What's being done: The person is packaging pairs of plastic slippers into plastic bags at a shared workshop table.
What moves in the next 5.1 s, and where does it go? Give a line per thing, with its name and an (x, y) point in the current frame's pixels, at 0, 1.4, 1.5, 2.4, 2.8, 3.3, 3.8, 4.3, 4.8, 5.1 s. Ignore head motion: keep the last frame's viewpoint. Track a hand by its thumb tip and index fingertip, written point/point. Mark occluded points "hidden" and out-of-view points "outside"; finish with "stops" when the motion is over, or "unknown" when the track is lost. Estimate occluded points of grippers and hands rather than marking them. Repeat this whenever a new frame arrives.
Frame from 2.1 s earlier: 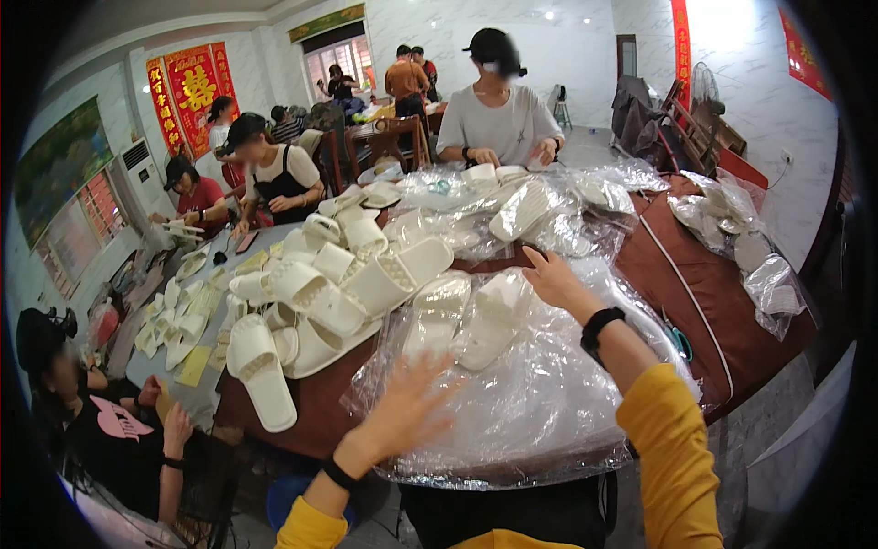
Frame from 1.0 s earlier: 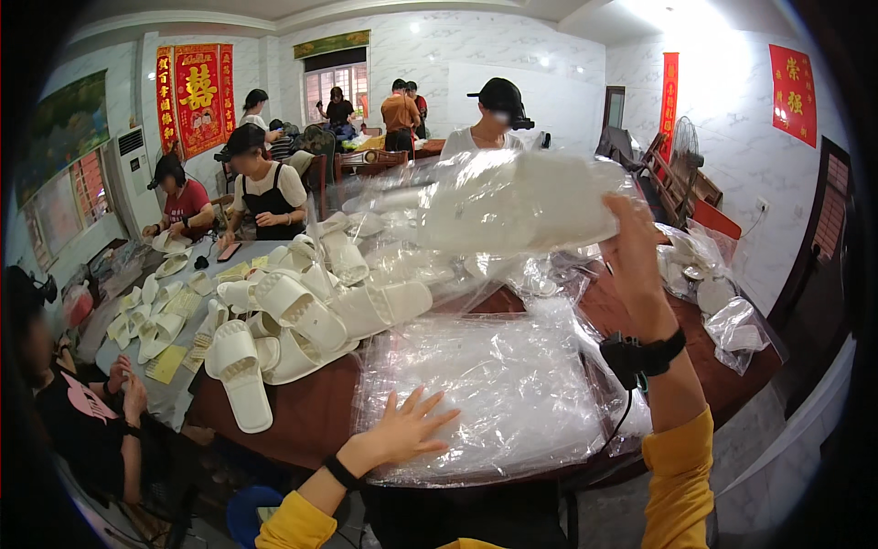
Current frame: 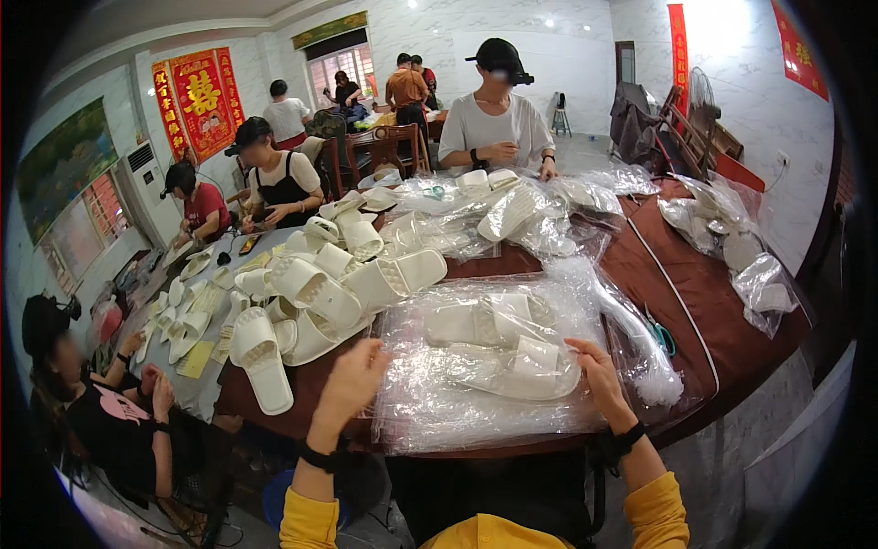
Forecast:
white plastic slipper: (487, 320) (477, 326) (470, 328) (426, 315) (448, 362) (457, 363) (452, 369) stops
white plastic slipper: (512, 369) (497, 382) (481, 387) (516, 366) (519, 379) (531, 382) (532, 377) (528, 368) stops
thin white plastic tie: hidden hidden hidden hidden hidden (682, 377) (666, 405) (641, 441) (605, 483) (560, 471)
left hand: (384, 354)/(380, 350) (458, 360)/(454, 326) (435, 366)/(433, 334) (447, 395)/(425, 367) (475, 423)/(470, 397) (498, 456)/(506, 415) (530, 449)/(515, 415) (547, 429)/(533, 392) (566, 502)/(577, 486) (520, 481)/(527, 462)
right hand: (580, 360)/(567, 346) (540, 363)/(542, 336) (543, 365)/(549, 336) (543, 367)/(550, 337) (556, 347)/(550, 330) (690, 374)/(691, 365) (743, 372)/(739, 369) unknown

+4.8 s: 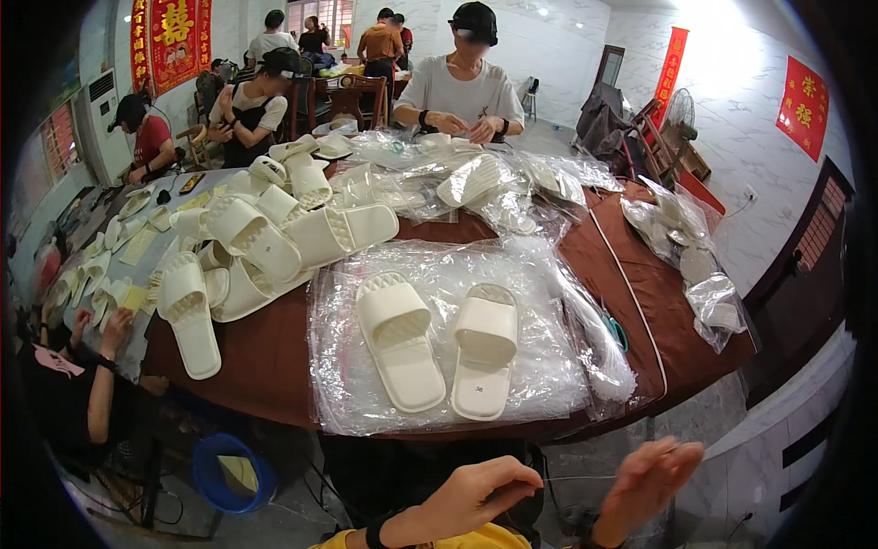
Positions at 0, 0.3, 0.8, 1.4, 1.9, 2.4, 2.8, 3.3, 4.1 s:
thin white plastic tie: (565, 478) (529, 466) hidden hidden hidden hidden hidden hidden hidden
left hand: (528, 496)/(540, 480) (484, 474)/(493, 454) (419, 414)/(435, 397) (418, 399)/(416, 390) (436, 419)/(423, 420) (433, 378)/(421, 378) (457, 398)/(444, 398) (430, 361)/(419, 360) (437, 363)/(414, 332)
right hand: (668, 449)/(656, 437) (715, 427)/(725, 408) (539, 360)/(536, 330) (490, 371)/(487, 356) (497, 367)/(491, 347) (517, 372)/(506, 357) (526, 312)/(518, 308) (519, 284)/(512, 280) (456, 267)/(450, 254)

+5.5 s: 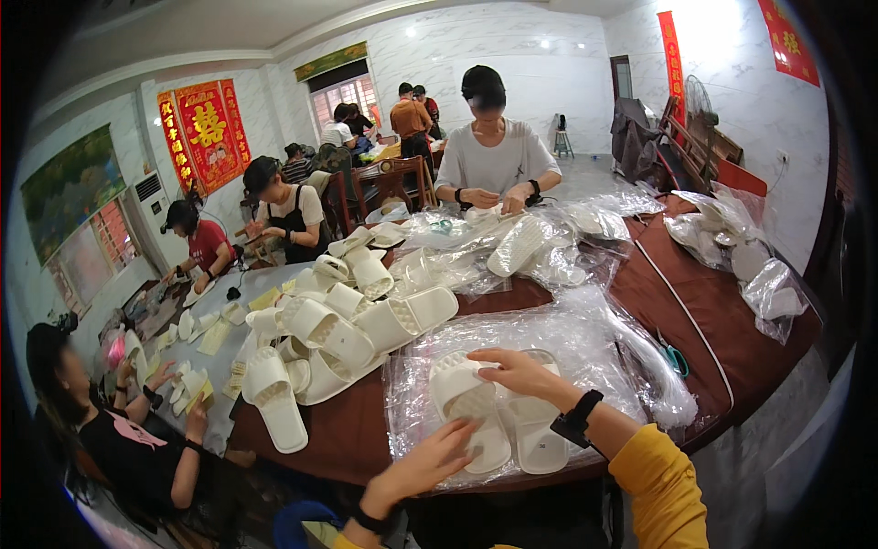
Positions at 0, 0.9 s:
left hand: (473, 458)/(477, 425) (478, 365)/(481, 354)

